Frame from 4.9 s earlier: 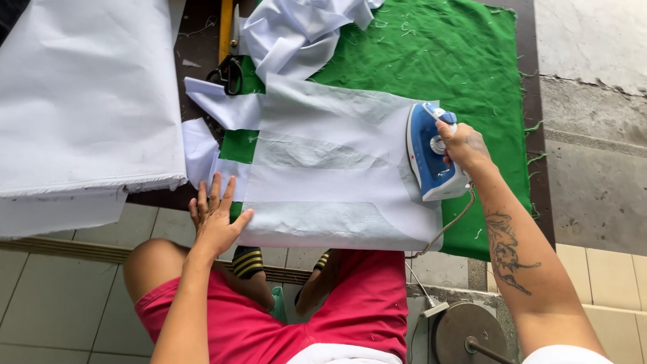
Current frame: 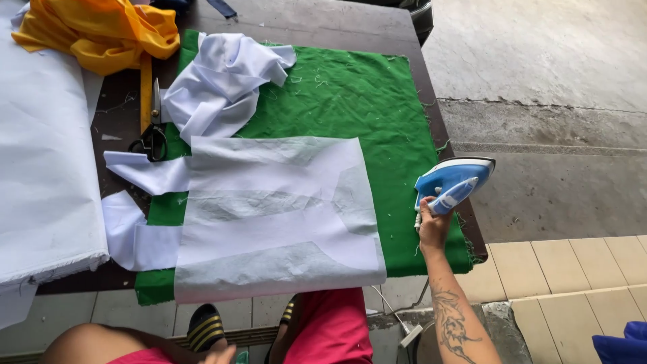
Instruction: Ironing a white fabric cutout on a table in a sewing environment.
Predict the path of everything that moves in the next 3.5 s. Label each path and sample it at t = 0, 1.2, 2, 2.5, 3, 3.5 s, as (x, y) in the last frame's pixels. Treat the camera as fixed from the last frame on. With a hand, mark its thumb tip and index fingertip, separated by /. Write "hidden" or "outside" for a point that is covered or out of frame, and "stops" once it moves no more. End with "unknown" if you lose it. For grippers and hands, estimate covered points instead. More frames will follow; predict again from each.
white fabric cutout fused to interfacing sheet: (275, 215) (313, 241) (286, 155) (258, 202) (258, 186) (276, 215)
right hand: (426, 196)/(439, 193) (437, 255)/(438, 243) (356, 245)/(353, 229) unknown

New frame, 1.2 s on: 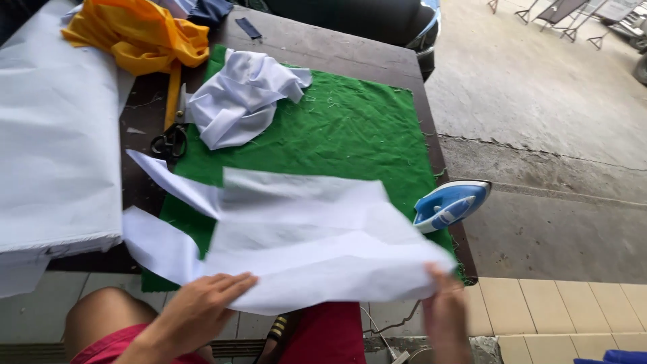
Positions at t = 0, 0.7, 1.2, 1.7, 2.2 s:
white fabric cutout fused to interfacing sheet: (313, 243) (297, 161) (262, 205) (263, 191) (278, 218)
left hand: (230, 306)/(258, 278) (215, 228)/(233, 235) (244, 260)/(233, 256) (230, 267)/(227, 257) (224, 323)/(219, 324)
right hand: (429, 262)/(431, 253) (355, 247)/(354, 233) unknown

